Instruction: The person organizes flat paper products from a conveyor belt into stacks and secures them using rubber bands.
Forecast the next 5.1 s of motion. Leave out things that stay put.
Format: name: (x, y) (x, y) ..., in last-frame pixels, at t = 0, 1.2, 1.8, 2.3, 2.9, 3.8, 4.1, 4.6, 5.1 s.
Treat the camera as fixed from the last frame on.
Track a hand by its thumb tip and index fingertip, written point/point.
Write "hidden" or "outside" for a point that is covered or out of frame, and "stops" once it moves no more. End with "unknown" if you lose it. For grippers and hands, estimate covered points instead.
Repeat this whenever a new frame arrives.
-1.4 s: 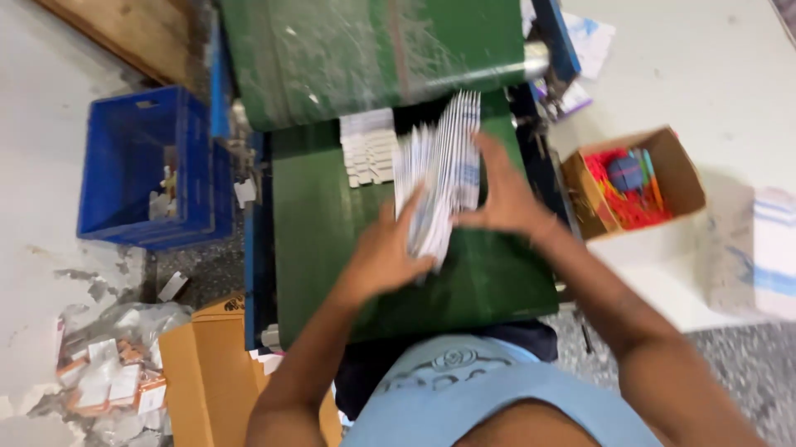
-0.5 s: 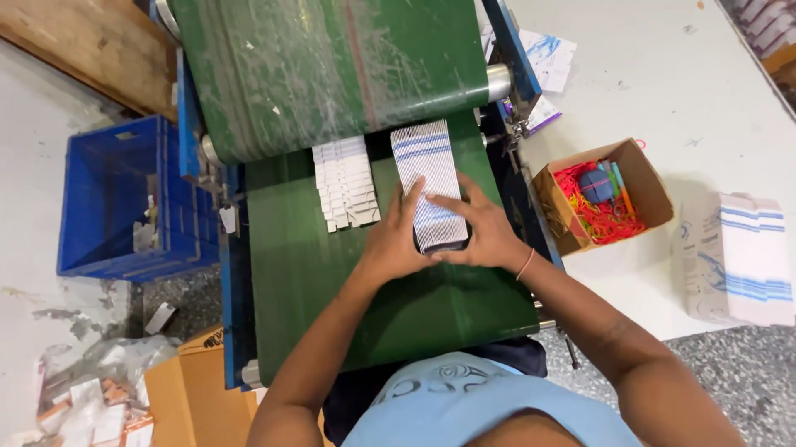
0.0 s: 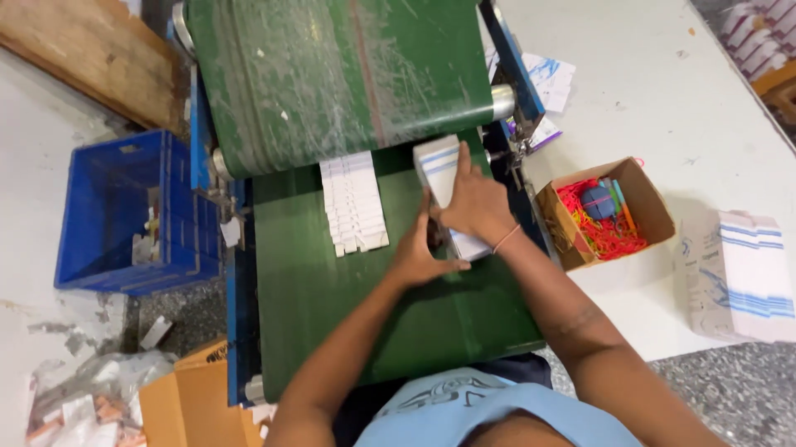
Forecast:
stack of white and blue flat cartons: (448, 196) (448, 224) (444, 201) (447, 204) (469, 192) (450, 192) (451, 186) (453, 291) (576, 291)
small batch of white flat cartons: (353, 204) (353, 204) (354, 219) (360, 183) (313, 227) hidden hidden hidden hidden
left hand: (466, 268)/(420, 191) (441, 272)/(412, 229) (386, 277)/(319, 240) (340, 180)/(323, 170) (299, 281)/(290, 258) (459, 270)/(421, 179) (462, 266)/(424, 188) (450, 307)/(446, 289) (503, 232)/(505, 227)
right hand: (430, 210)/(474, 142) (440, 235)/(471, 170) (431, 209)/(467, 148) (435, 215)/(470, 150) (471, 202)/(503, 137) (454, 229)/(473, 151) (441, 210)/(486, 146) (482, 298)/(468, 254) (603, 314)/(566, 284)

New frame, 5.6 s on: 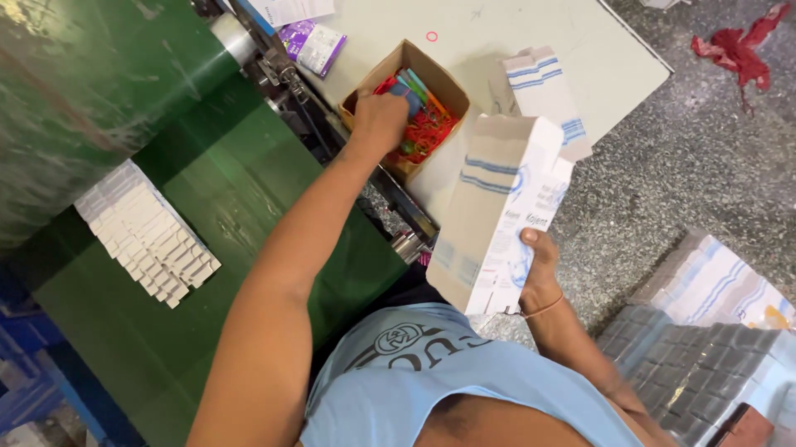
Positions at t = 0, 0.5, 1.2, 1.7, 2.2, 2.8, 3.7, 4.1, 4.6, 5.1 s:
stack of white and blue flat cartons: (498, 214) (433, 201) (397, 226) (342, 187) (351, 141) (599, 79) (536, 118) (507, 88) (510, 128) (510, 128)
red rubber band: hidden hidden (254, 242) (343, 132) (343, 205) hidden hidden hidden hidden hidden
stack of white and blue flat cartons: (148, 232) (148, 232) (148, 232) (148, 232) (148, 232) (148, 232) (148, 232) (148, 232) (148, 232) (194, 298)
left hand: (395, 113)/(396, 120) (373, 206)/(373, 195) (108, 210)/(165, 174) (323, 273)/(290, 247) (338, 230)/(329, 234) (384, 263)/(381, 252) (387, 277)/(383, 262) (392, 279)/(389, 266) (262, 317)/(249, 309) (237, 334)/(209, 324)
right hand: (527, 235)/(501, 202) (462, 228)/(427, 191) (435, 258)/(391, 214) (367, 197)/(344, 174) (367, 147)/(341, 123) (591, 107)/(641, 54) (513, 138)/(584, 85) (493, 84)/(544, 33) (336, 225)/(333, 209) (237, 326)/(236, 278)

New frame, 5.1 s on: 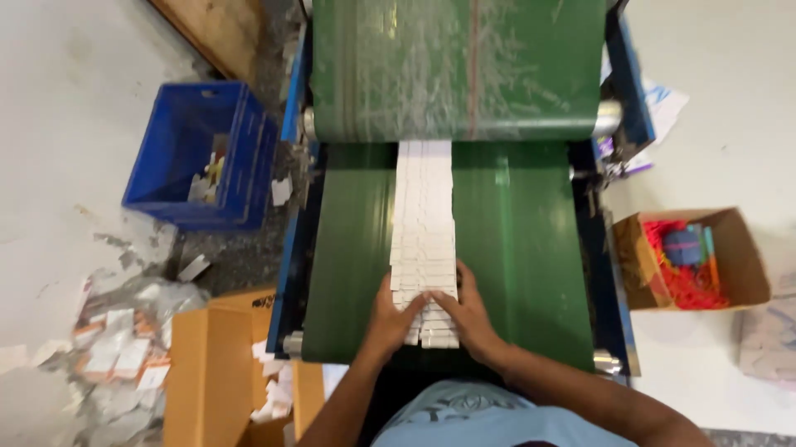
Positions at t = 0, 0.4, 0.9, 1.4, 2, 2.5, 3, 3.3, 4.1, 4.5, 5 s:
stack of white and blue flat cartons: (424, 246) (420, 192) (414, 204) (417, 210) (415, 216) (415, 223) (415, 229) (415, 230) (417, 239) (415, 246) (416, 216)
left hand: (426, 294)/(410, 270) (411, 190)/(393, 165) (403, 203)/(386, 178) (408, 214)/(387, 186) (406, 226)/(386, 198) (405, 238)/(385, 211) (405, 249)/(386, 219) (407, 255)/(387, 224) (407, 274)/(385, 241) (405, 282)/(382, 247) (399, 236)/(387, 215)
right hand: (438, 289)/(450, 258) (422, 194)/(453, 155) (413, 213)/(440, 175) (415, 225)/(442, 186) (414, 238)/(440, 197) (414, 250)/(441, 208) (414, 262)/(443, 218) (414, 268)/(443, 225) (416, 289)/(444, 247) (413, 297)/(441, 254) (432, 202)/(446, 156)

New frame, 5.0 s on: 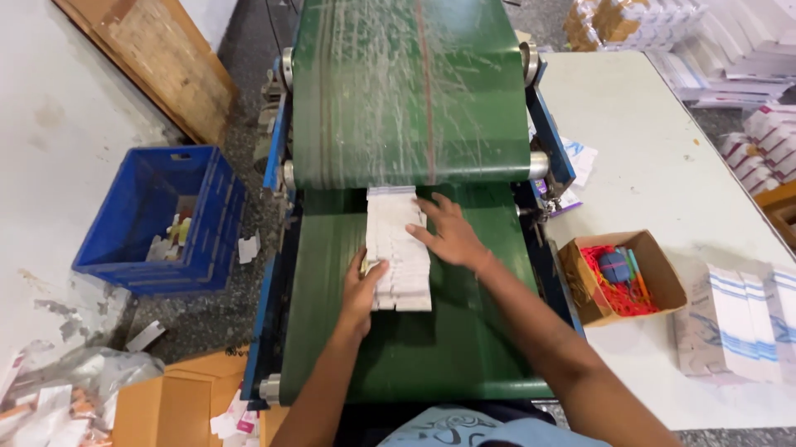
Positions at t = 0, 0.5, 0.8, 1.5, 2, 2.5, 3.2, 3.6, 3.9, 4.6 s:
stack of white and blue flat cartons: (398, 252) (457, 296) (478, 256) (482, 240) (483, 238) (489, 247) (488, 253) (488, 257) (488, 260) (482, 240)
small batch of white flat cartons: hidden (429, 217) (429, 217) (429, 217) (429, 217) (429, 217) (429, 217) (429, 217) (429, 217) (407, 230)
left hand: (384, 270)/(371, 253) (429, 361)/(435, 308) (461, 329)/(459, 250) (477, 301)/(466, 227) (482, 298)/(467, 220) (495, 300)/(465, 232) (484, 297)/(466, 248) (482, 296)/(465, 251) (450, 280)/(444, 259) (412, 291)/(357, 242)
right hand: (414, 233)/(424, 194) (451, 351)/(480, 280) (493, 312)/(507, 239) (482, 300)/(488, 236) (484, 292)/(490, 225) (473, 243)/(514, 195) (477, 255)/(515, 204) (476, 258)/(514, 207) (476, 263)/(513, 211) (470, 237)/(508, 188)

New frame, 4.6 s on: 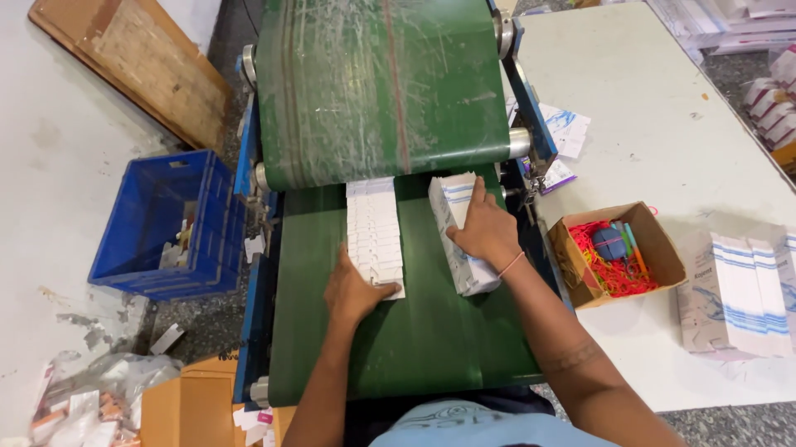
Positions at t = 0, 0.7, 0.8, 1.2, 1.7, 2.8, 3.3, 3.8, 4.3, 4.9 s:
stack of white and blue flat cartons: (463, 233) (467, 240) (468, 240) (467, 246) (465, 262) (474, 219) (466, 245) (431, 224) (424, 219) (433, 222)
small batch of white flat cartons: (374, 236) (377, 209) (377, 213) (309, 275) (444, 268) hidden hidden hidden hidden hidden
left hand: (396, 290)/(338, 244) (360, 205)/(353, 197) (356, 219)/(346, 207) (294, 318)/(267, 291) (473, 346)/(455, 270) (475, 286)/(440, 211) (460, 260)/(428, 233) (426, 229)/(396, 196) (614, 267)/(615, 265) (622, 258)/(621, 257)
right hand: (449, 232)/(487, 177) (454, 240)/(492, 182) (455, 240)/(492, 183) (456, 248)/(490, 190) (475, 339)/(473, 253) (455, 240)/(501, 176) (490, 248)/(487, 213) (440, 231)/(428, 218) (437, 223)/(423, 205) (445, 225)/(421, 223)

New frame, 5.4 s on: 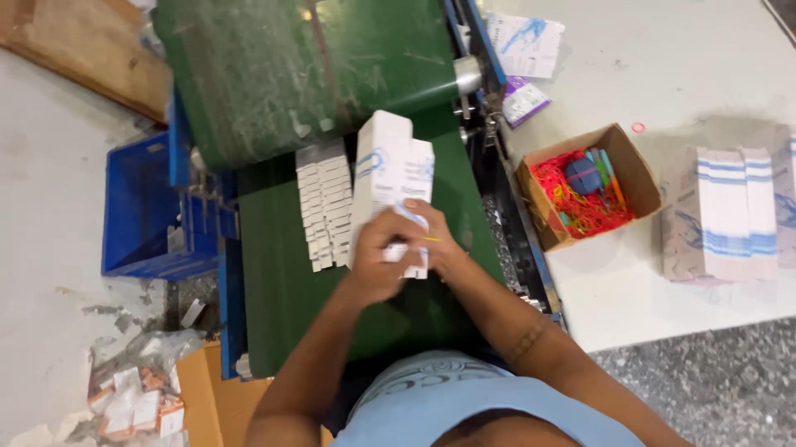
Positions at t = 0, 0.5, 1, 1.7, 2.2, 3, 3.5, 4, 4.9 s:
stack of white and blue flat cartons: (392, 189) (376, 284) (376, 296) (368, 272) (390, 196) (447, 248) (708, 218) (687, 224) (608, 208)
yellow rubber band: (429, 240) (334, 248) (260, 254) hidden hidden hidden hidden hidden hidden
left hand: (422, 249)/(418, 241) (368, 274)/(366, 263) (248, 224)/(261, 227) (343, 265)/(333, 253) (367, 254)/(348, 273) (434, 270)/(441, 243) (482, 292)/(489, 274) (484, 301)/(490, 284) (296, 318)/(287, 306)
right hand: (414, 207)/(392, 203) (417, 278)/(382, 269) (424, 291)/(386, 270) (387, 277)/(385, 236) (409, 199)/(406, 182) (457, 323)/(481, 252) (689, 272)/(726, 252) (659, 263)/(752, 234) (401, 322)/(396, 270)

